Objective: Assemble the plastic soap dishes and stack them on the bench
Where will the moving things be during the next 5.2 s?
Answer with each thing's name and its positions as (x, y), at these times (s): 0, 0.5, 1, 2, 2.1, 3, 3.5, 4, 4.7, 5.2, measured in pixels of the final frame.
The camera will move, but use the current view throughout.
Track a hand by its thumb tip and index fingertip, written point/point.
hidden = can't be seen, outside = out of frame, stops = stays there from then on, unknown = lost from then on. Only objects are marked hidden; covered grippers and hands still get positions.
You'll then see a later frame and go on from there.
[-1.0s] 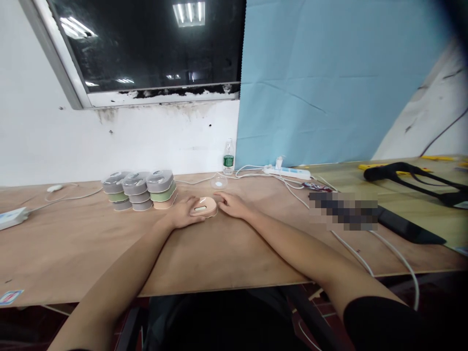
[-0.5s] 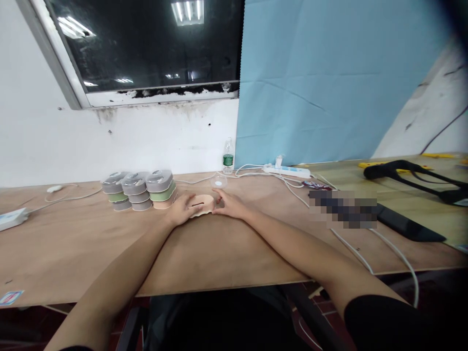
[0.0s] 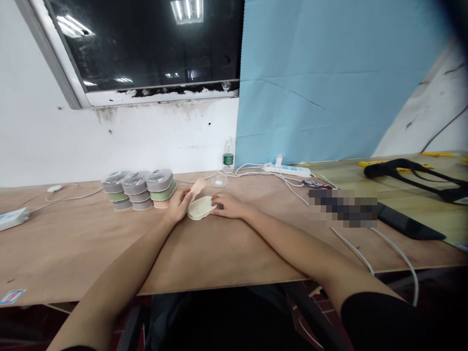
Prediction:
peach soap dish tray: (195, 189) (203, 199) (205, 201) (205, 203) (205, 203) (209, 191) (230, 190) (234, 184) stops
cream soap dish base: (201, 208) (248, 189) (241, 186) (250, 181) stops
gray soap dish tray: (159, 179) (159, 179) (159, 179) (159, 179) (159, 179) (159, 179) (160, 180) (162, 180) (170, 183) (199, 199)
clear soap dish lid: (159, 175) (159, 175) (159, 175) (159, 175) (159, 175) (159, 175) (160, 176) (162, 176) (170, 178) (199, 196)
left hand: (191, 193)/(192, 191) (199, 202)/(197, 196) (200, 204)/(199, 199) (201, 206)/(201, 201) (201, 206)/(202, 201) (194, 190)/(212, 197) (173, 187)/(168, 177) (169, 186)/(161, 175) (176, 191)/(171, 181) (199, 209)/(197, 194)
right hand: (212, 213)/(212, 207) (248, 186)/(255, 190) (244, 191)/(244, 190) (255, 188)/(251, 186) (255, 188)/(252, 185) (206, 217)/(204, 212) (232, 192)/(235, 194) (234, 188)/(237, 190) (236, 190)/(239, 193) (231, 194)/(233, 195)

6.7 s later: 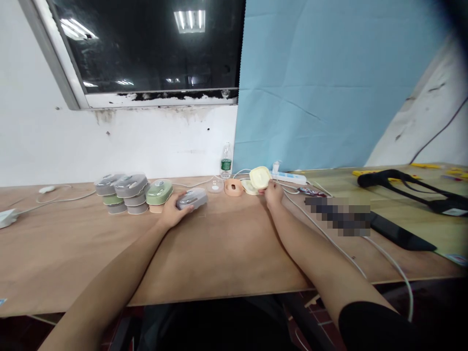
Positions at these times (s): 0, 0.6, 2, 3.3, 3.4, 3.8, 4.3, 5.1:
cream soap dish base: (260, 177) (252, 184) stops
left hand: (192, 206)/(186, 192) (195, 212)/(191, 196) (197, 215)/(193, 197) stops
right hand: (269, 177)/(264, 181) (261, 182)/(263, 183) (248, 192)/(255, 191) (253, 193)/(252, 189) (254, 193)/(253, 190) (252, 190)/(255, 188) (262, 179)/(258, 183) (246, 191)/(254, 186)

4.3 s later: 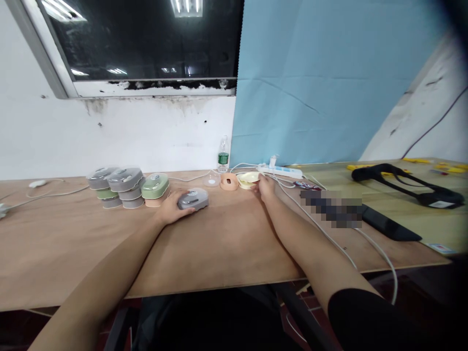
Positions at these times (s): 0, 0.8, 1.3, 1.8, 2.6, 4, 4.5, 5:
cream soap dish base: (246, 185) hidden hidden hidden hidden (240, 180) (238, 181) (245, 182)
right hand: (259, 173)/(255, 177) (243, 185)/(250, 180) (241, 185)/(247, 178) (242, 185)/(248, 181) (243, 186)/(249, 181) (249, 180)/(254, 173) (239, 186)/(242, 180) (254, 176)/(253, 184)

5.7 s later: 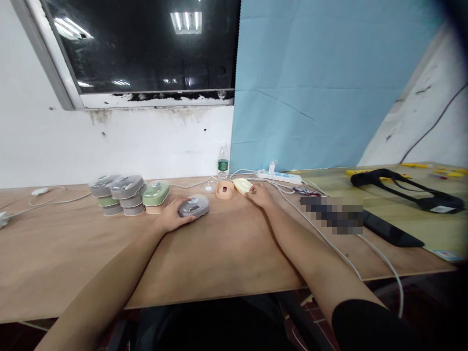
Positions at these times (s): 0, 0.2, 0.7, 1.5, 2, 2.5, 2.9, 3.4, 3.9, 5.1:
gray soap dish tray: (193, 207) (193, 206) (193, 207) (192, 207) (193, 207) (192, 206) (193, 200) (203, 200) (227, 182) (212, 189)
clear soap dish lid: (193, 203) (193, 203) (193, 203) (191, 203) (192, 203) (192, 202) (190, 196) (184, 187) (191, 202) (194, 208)
left hand: (193, 218)/(191, 200) (193, 218)/(191, 200) (194, 218)/(191, 200) (191, 217)/(188, 199) (192, 218)/(189, 199) (192, 215)/(188, 198) (187, 201)/(185, 195) (178, 192)/(180, 191) (179, 194)/(183, 196) (183, 199)/(179, 191)
right hand: (247, 193)/(250, 192) (246, 192)/(252, 193) (245, 193)/(253, 192) (209, 197)/(209, 192) (209, 200)/(212, 192) (213, 197)/(215, 193) (209, 198)/(208, 194) (217, 192)/(216, 193) (239, 182)/(242, 182) (213, 197)/(213, 188)

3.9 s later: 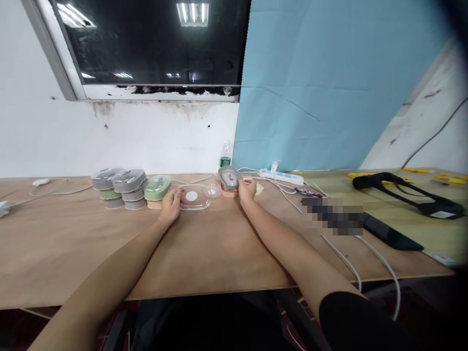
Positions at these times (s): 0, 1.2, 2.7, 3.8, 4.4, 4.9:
gray soap dish tray: (229, 179) (214, 186) (228, 182) stops
clear soap dish lid: (193, 198) (195, 204) (196, 206) (190, 199) (211, 190) (210, 189)
left hand: (181, 190)/(185, 192) (185, 195)/(181, 187) (185, 196)/(185, 192) (176, 190)/(177, 189) (188, 197)/(186, 192) (171, 191)/(165, 180)
right hand: (241, 180)/(244, 181) (214, 194)/(215, 186) (228, 189)/(234, 190) (204, 204)/(199, 196) (215, 195)/(213, 190) (213, 196)/(211, 193)

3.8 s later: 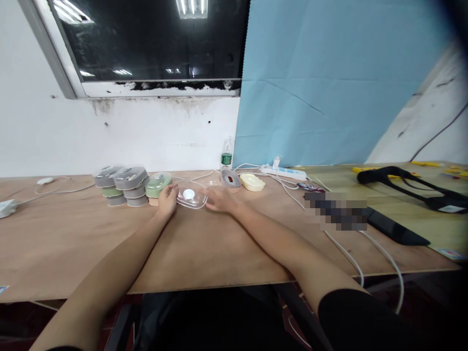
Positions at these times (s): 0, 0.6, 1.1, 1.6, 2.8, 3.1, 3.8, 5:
clear soap dish lid: (191, 196) (212, 186) (212, 185) (211, 186) (212, 184) (212, 184) hidden hidden
green soap dish tray: (158, 186) (158, 186) (162, 183) (177, 189) (191, 204) (190, 204) (195, 201) (192, 191)
clear soap dish lid: (158, 181) (158, 181) (160, 179) (177, 183) (192, 192) (190, 191) (212, 184) (212, 183)
left hand: (177, 187)/(178, 186) (189, 194)/(187, 189) (173, 188)/(166, 177) (185, 198)/(184, 187) (179, 187)/(181, 183) (175, 184)/(173, 179) (196, 208)/(195, 199) (187, 193)/(188, 192)
right hand: (205, 201)/(200, 192) (216, 191)/(215, 187) (214, 193)/(212, 189) (213, 195)/(212, 191) (207, 196)/(204, 184) (203, 199)/(201, 197) (214, 188)/(215, 180) (211, 193)/(206, 185)

